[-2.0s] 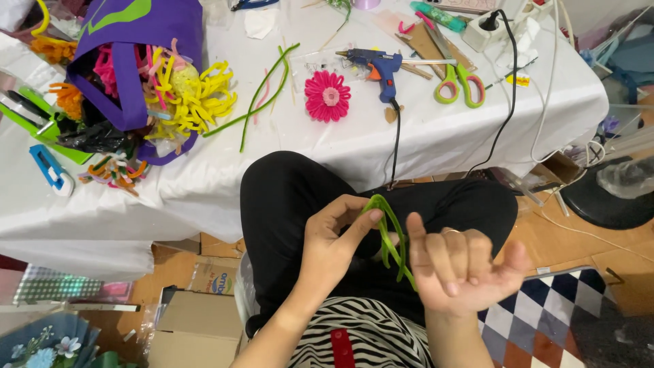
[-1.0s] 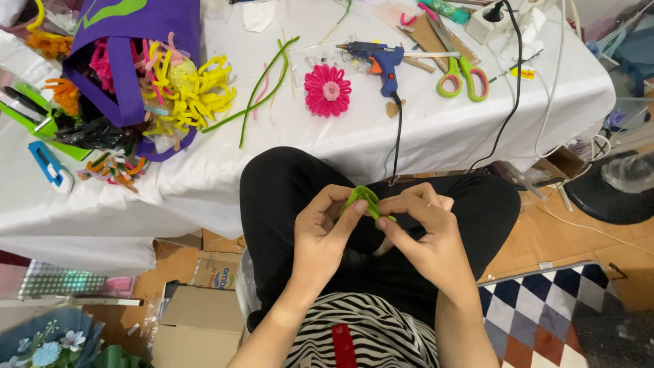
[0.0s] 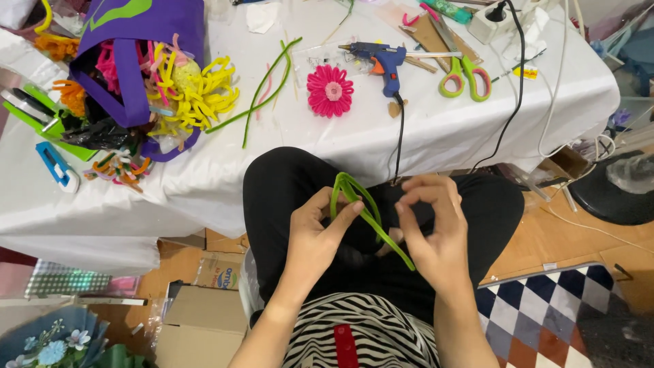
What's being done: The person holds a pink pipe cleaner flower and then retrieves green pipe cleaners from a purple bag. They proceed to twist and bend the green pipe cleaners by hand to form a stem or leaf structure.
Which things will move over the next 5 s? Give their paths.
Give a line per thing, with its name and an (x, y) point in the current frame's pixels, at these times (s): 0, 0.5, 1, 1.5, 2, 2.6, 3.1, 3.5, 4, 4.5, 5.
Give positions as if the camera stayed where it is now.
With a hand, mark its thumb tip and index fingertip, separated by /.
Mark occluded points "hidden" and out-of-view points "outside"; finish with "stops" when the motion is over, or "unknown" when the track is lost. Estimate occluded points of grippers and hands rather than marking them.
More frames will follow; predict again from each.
green pipe cleaner leaf: (368, 213) (368, 214) (363, 199) (367, 191) (383, 199) (364, 204) (362, 191) (363, 193) (363, 189) (366, 193) (363, 195)
left hand: (360, 204)/(357, 210) (364, 206)/(361, 210) (365, 200)/(364, 206) (367, 196)/(370, 195) (369, 197)/(366, 206) (356, 191)/(353, 199) (351, 187)/(345, 198) (349, 187)/(345, 195) (355, 187)/(353, 194) (366, 190)/(362, 195) (362, 191)/(361, 206)
right hand: (398, 203)/(404, 201) (371, 221)/(359, 217) (371, 218)/(369, 208) (376, 203)/(373, 202) (368, 201)/(374, 197) (393, 191)/(376, 191) (384, 206)/(396, 179) (373, 219)/(373, 195) (369, 197)/(369, 193) (368, 195)/(370, 191) (366, 208)/(363, 202)

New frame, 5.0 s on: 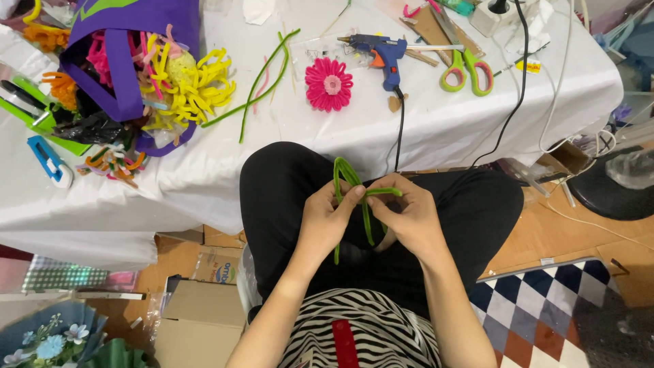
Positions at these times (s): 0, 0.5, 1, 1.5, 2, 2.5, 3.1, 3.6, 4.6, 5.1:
green pipe cleaner leaf: (362, 190) (359, 195) (360, 191) (354, 193) (353, 184) (356, 181) (365, 189) (364, 190) (369, 185) (344, 175)
left hand: (360, 186)/(359, 202) (353, 183)/(352, 203) (364, 188)/(353, 201) (350, 184)/(349, 198) (346, 176)/(342, 185) (348, 176)/(349, 180) (359, 184)/(358, 187) (355, 185)/(354, 195) (361, 181)/(361, 182) (336, 172)/(332, 176)
right hand: (365, 204)/(362, 197) (370, 194)/(368, 188) (358, 204)/(363, 191) (370, 186)/(354, 190) (334, 223)/(337, 214) (352, 204)/(352, 197) (379, 185)/(380, 188) (374, 187)/(372, 197) (369, 196)/(371, 215) (364, 209)/(372, 186)

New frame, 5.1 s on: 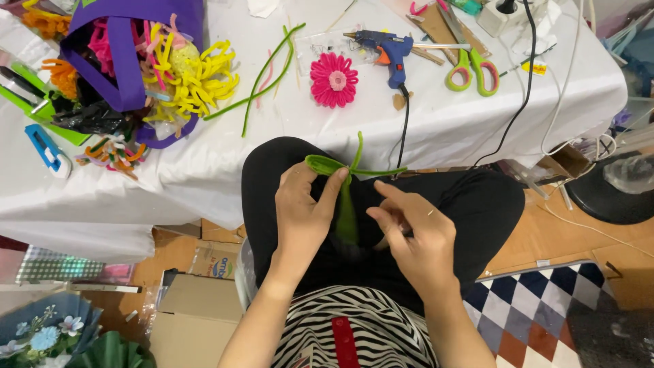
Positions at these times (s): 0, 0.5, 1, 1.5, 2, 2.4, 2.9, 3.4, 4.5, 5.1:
green pipe cleaner leaf: (349, 172) (360, 176) (358, 175) (367, 202) (394, 248) (369, 176) (371, 200) (381, 195) (388, 209) (380, 199)
left hand: (342, 169)/(338, 172) (356, 175)/(351, 179) (353, 174)/(346, 180) (363, 198)/(353, 201) (395, 244)/(389, 243) (366, 173)/(362, 170) (371, 195)/(361, 200) (375, 182)/(380, 187) (386, 203)/(384, 200) (373, 187)/(373, 193)
right hand: (370, 206)/(379, 184) (352, 216)/(359, 203) (356, 206)/(357, 201) (383, 200)/(380, 198) (386, 236)/(392, 227) (359, 201)/(344, 202) (390, 185)/(390, 179) (374, 211)/(361, 215) (389, 199)/(394, 195) (378, 214)/(380, 196)

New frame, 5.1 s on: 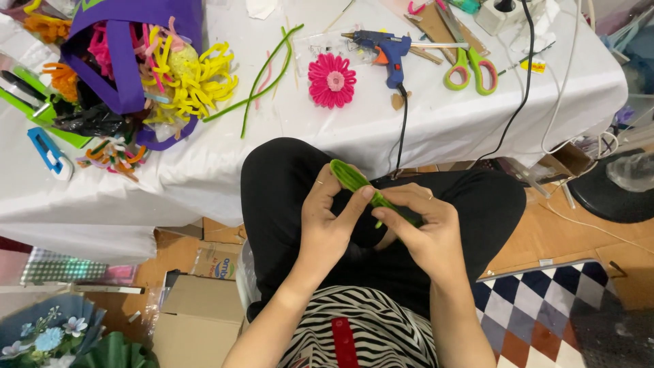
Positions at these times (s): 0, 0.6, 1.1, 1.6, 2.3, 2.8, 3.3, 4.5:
green pipe cleaner leaf: (376, 198) (383, 189) (384, 208) (419, 258) (383, 237) (341, 174) (308, 98) (278, 93)
pair of long green pipe cleaners: (259, 84) (259, 84) (259, 84) (259, 84) (259, 84) (259, 84) (259, 84) (262, 71)
left hand: (369, 187)/(369, 192) (390, 207)/(388, 186) (387, 207)/(396, 229) (414, 269)/(412, 291) (378, 228)/(382, 251) (331, 182)/(335, 208) (301, 115)/(308, 144) (264, 75)/(257, 78)
right hand: (374, 213)/(376, 196) (377, 198)/(370, 201) (422, 201)/(409, 207) (438, 209)/(435, 253) (373, 243)/(360, 213) (365, 133)/(344, 137) (329, 42)/(317, 53) (383, 54)/(371, 51)

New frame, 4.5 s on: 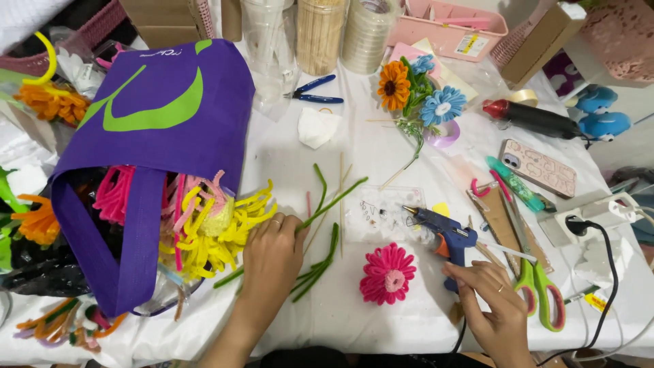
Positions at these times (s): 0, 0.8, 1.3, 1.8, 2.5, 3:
pair of long green pipe cleaners: (304, 224) (633, 334) outside outside (541, 364) outside
left hand: (305, 231)/(296, 231) (515, 350)/(507, 355) outside/(575, 355) (541, 348)/(540, 350) (549, 360)/(543, 363) (547, 367)/outside
right hand: (463, 280)/(448, 269) outside/(649, 279) outside/(646, 340) outside/(509, 352) outside/(548, 361) (546, 365)/(546, 360)

